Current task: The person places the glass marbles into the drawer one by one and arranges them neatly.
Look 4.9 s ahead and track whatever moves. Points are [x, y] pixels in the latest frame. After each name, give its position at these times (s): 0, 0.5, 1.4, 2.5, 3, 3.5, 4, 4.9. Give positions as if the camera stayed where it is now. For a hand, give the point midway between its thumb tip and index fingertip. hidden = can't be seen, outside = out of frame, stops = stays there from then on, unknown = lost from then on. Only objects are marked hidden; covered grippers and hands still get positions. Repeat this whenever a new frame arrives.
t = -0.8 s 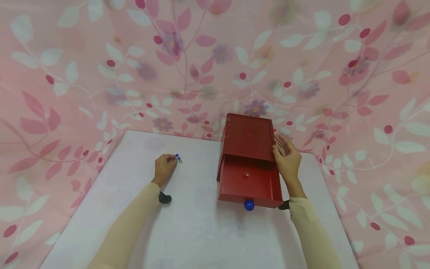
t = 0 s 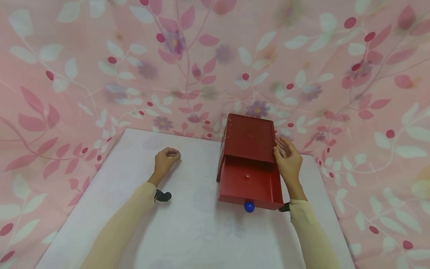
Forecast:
clear glass marble: [178, 155] [191, 147] [212, 148] [228, 156] [239, 168] [246, 176] [249, 182] hidden
left hand: [177, 154] [190, 146] [210, 149] [227, 158] [238, 169] [245, 178] [248, 184] [246, 191]

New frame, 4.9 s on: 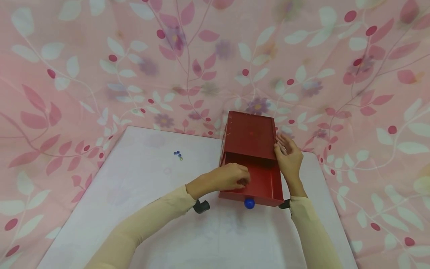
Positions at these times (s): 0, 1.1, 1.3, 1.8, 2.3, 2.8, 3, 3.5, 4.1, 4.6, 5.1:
left hand: [247, 188] [248, 193] [249, 193] [249, 191] [247, 186] [236, 176] [228, 172] [205, 159] [186, 153] [176, 155] [173, 153]

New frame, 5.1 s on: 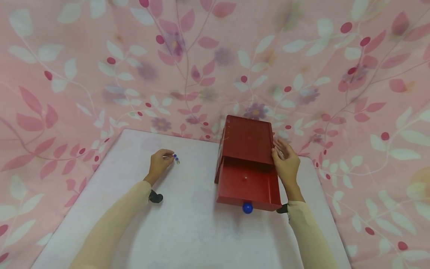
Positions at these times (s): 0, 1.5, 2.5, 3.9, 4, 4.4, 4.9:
blue glass marble: [173, 155] [172, 156] [171, 156] [186, 148] [188, 148] [196, 149] [204, 151]
left hand: [171, 156] [170, 157] [169, 156] [184, 148] [186, 147] [193, 148] [201, 150]

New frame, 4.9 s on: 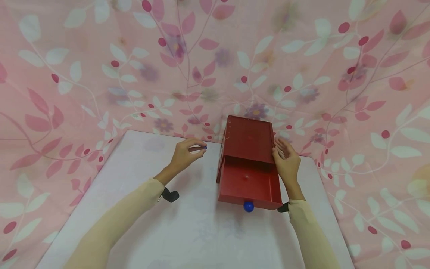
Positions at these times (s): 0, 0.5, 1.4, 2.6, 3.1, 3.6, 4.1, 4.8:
blue glass marble: [205, 148] [215, 151] [234, 165] [251, 184] [252, 190] [253, 192] hidden hidden
left hand: [203, 149] [213, 152] [233, 167] [250, 187] [253, 193] [254, 196] stops

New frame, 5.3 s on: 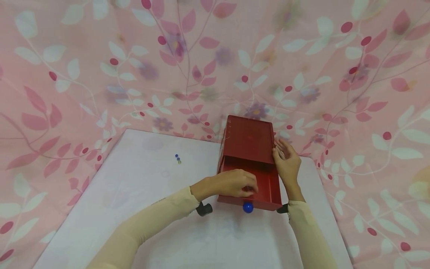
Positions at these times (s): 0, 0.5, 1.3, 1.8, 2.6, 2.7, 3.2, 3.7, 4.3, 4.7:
left hand: [255, 196] [248, 191] [232, 179] [220, 169] [198, 165] [195, 165] [182, 164] [176, 162] stops

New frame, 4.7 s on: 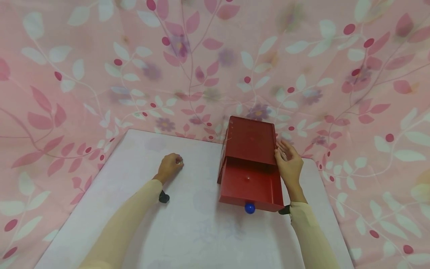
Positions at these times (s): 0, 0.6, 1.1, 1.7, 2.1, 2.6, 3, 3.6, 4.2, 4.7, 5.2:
yellow-green glass marble: [181, 164] [181, 162] [181, 158] [187, 157] [192, 155] [198, 154] [206, 153] [217, 156] [228, 163] [237, 171] [243, 177]
left hand: [180, 163] [180, 163] [180, 159] [186, 158] [190, 157] [198, 155] [206, 154] [216, 158] [227, 165] [237, 173] [243, 178]

